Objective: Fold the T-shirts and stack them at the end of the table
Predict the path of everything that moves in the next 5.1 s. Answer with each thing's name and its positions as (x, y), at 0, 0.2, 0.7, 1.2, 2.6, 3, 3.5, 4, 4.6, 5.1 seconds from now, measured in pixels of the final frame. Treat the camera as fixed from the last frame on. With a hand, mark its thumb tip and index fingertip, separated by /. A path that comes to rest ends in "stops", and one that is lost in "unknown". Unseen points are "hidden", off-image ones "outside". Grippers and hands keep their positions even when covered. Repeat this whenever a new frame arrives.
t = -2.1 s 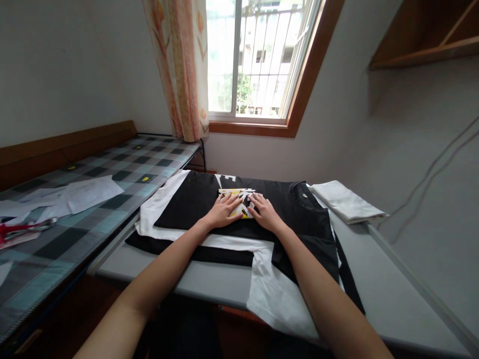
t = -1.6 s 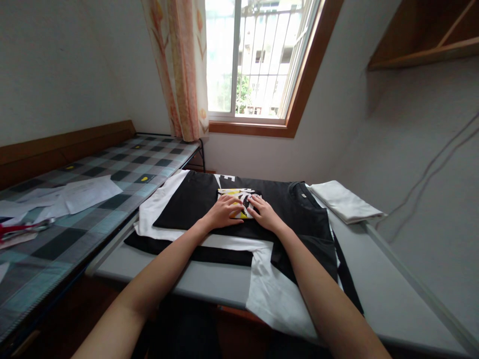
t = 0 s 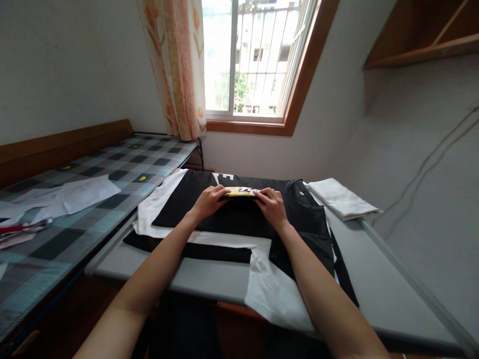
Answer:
black T-shirt with yellow and white print: (241, 192) (242, 194) (245, 213) (246, 214) (243, 198) stops
left hand: (228, 200)/(231, 194) (225, 197)/(227, 194) (227, 191)/(226, 193) (225, 195)/(226, 194) (220, 212)/(225, 213) (221, 212)/(225, 210) (217, 211)/(222, 211) (217, 214)/(223, 212) (227, 211)/(222, 211) (234, 214)/(232, 214)
right hand: (255, 200)/(250, 192) (262, 198)/(256, 193) (263, 190)/(262, 194) (262, 194)/(262, 198) (266, 209)/(263, 213) (252, 214)/(252, 211) (254, 211)/(255, 211) (252, 209)/(256, 212) (255, 204)/(260, 210) (257, 215)/(254, 212)

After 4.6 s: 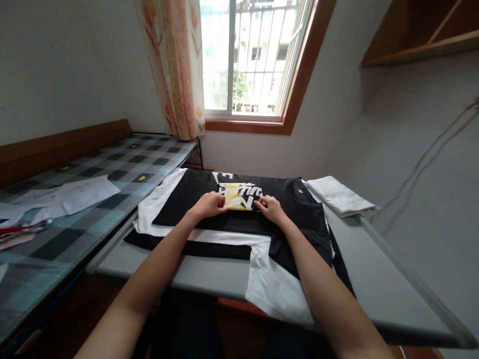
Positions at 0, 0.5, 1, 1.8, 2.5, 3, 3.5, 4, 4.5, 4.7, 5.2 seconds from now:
left hand: (227, 209)/(222, 209) (233, 212)/(232, 212) (230, 213)/(232, 213) (230, 212)/(233, 212) (231, 212)/(233, 212) (231, 212)/(233, 212) (224, 200)/(221, 199) (234, 208)/(233, 205) (236, 210)/(237, 211) (237, 206)/(237, 207) (233, 205)/(239, 198)
right hand: (255, 202)/(259, 208) (257, 212)/(253, 210) (260, 212)/(257, 210) (258, 206)/(255, 210) (258, 201)/(259, 199) (250, 203)/(256, 193) (261, 197)/(266, 203) (259, 200)/(265, 208) (255, 200)/(261, 199) (247, 211)/(247, 202) (248, 204)/(245, 201)

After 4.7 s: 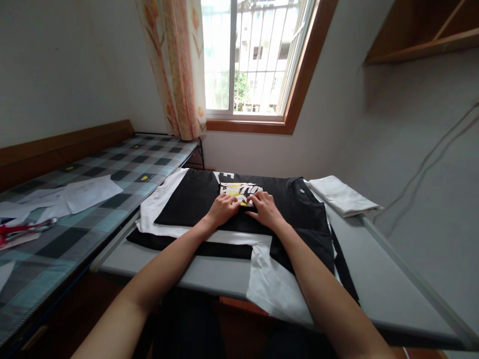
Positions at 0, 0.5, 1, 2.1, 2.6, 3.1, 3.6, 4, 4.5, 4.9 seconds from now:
black T-shirt with yellow and white print: (243, 194) (243, 193) (242, 193) (295, 192) (301, 203) (344, 195) (366, 175) (376, 169) (354, 186) (352, 187)
left hand: (238, 206)/(239, 207) (235, 205)/(241, 198) (224, 201)/(229, 199) (266, 179)/(264, 178) (270, 184)/(268, 184) (314, 170)/(309, 177) (340, 156)/(337, 158) (348, 152)/(347, 154) (323, 176)/(324, 175) (318, 182)/(320, 179)
right hand: (248, 211)/(248, 202) (249, 204)/(246, 201) (253, 208)/(247, 201) (313, 190)/(314, 191) (317, 196)/(316, 197) (366, 191)/(362, 192) (384, 174)/(384, 173) (390, 177)/(387, 172) (356, 204)/(350, 198) (353, 207)/(348, 199)

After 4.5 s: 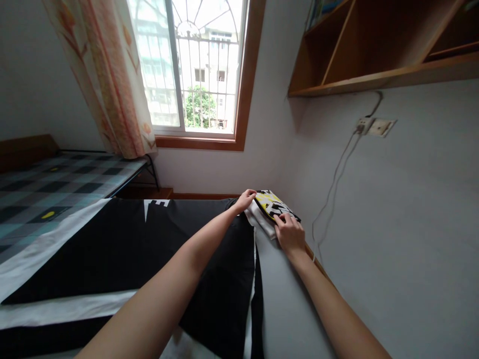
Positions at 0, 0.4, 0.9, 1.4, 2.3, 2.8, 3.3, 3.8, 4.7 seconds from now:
black T-shirt with yellow and white print: (275, 206) (274, 207) (274, 209) (272, 211) (271, 211) (268, 214) stops
left hand: (255, 196)/(257, 195) (251, 202)/(254, 199) (249, 204)/(253, 203) (241, 213)/(246, 204) (139, 247)/(148, 232) (126, 246)/(132, 231) (131, 250)/(136, 233) unknown
right hand: (278, 225)/(274, 218) (276, 228)/(272, 220) (270, 231)/(266, 223) (267, 233)/(265, 226) (266, 232)/(267, 225) (263, 220)/(265, 219) (220, 236)/(224, 222) (233, 233)/(234, 229) (243, 228)/(244, 228)

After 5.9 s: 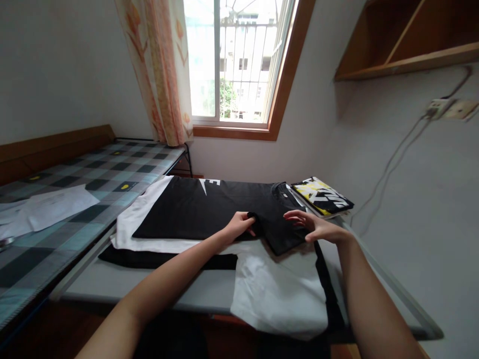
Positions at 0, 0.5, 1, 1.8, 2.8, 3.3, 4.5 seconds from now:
left hand: (261, 218)/(258, 224) (256, 215)/(254, 218) (254, 215)/(254, 211) (258, 233)/(263, 226) (250, 225)/(253, 214) (255, 233)/(259, 219) (261, 238)/(265, 234)
right hand: (304, 240)/(284, 217) (289, 234)/(280, 226) (288, 236)/(288, 232) (284, 223)/(278, 216) (289, 219)/(292, 221) (292, 222)/(298, 226) (289, 219)/(297, 225)

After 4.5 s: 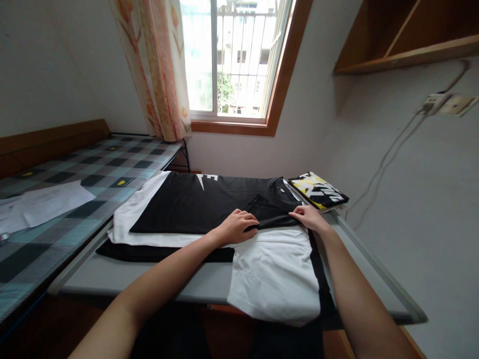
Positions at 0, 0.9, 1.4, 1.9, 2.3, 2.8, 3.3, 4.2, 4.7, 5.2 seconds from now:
left hand: (257, 231)/(262, 228) (254, 230)/(254, 231) (254, 232)/(252, 232) (256, 235)/(268, 229) (256, 236)/(266, 229) (256, 237)/(261, 234) (256, 225)/(258, 219) (253, 228)/(250, 210) (255, 230)/(251, 211) (202, 232)/(207, 228)
right hand: (285, 213)/(294, 219) (286, 210)/(291, 215) (285, 210)/(294, 216) (275, 209)/(283, 215) (267, 218)/(276, 220) (280, 219)/(287, 218) (285, 208)/(291, 214) (288, 208)/(288, 208) (279, 219)/(281, 218) (289, 225)/(278, 218)

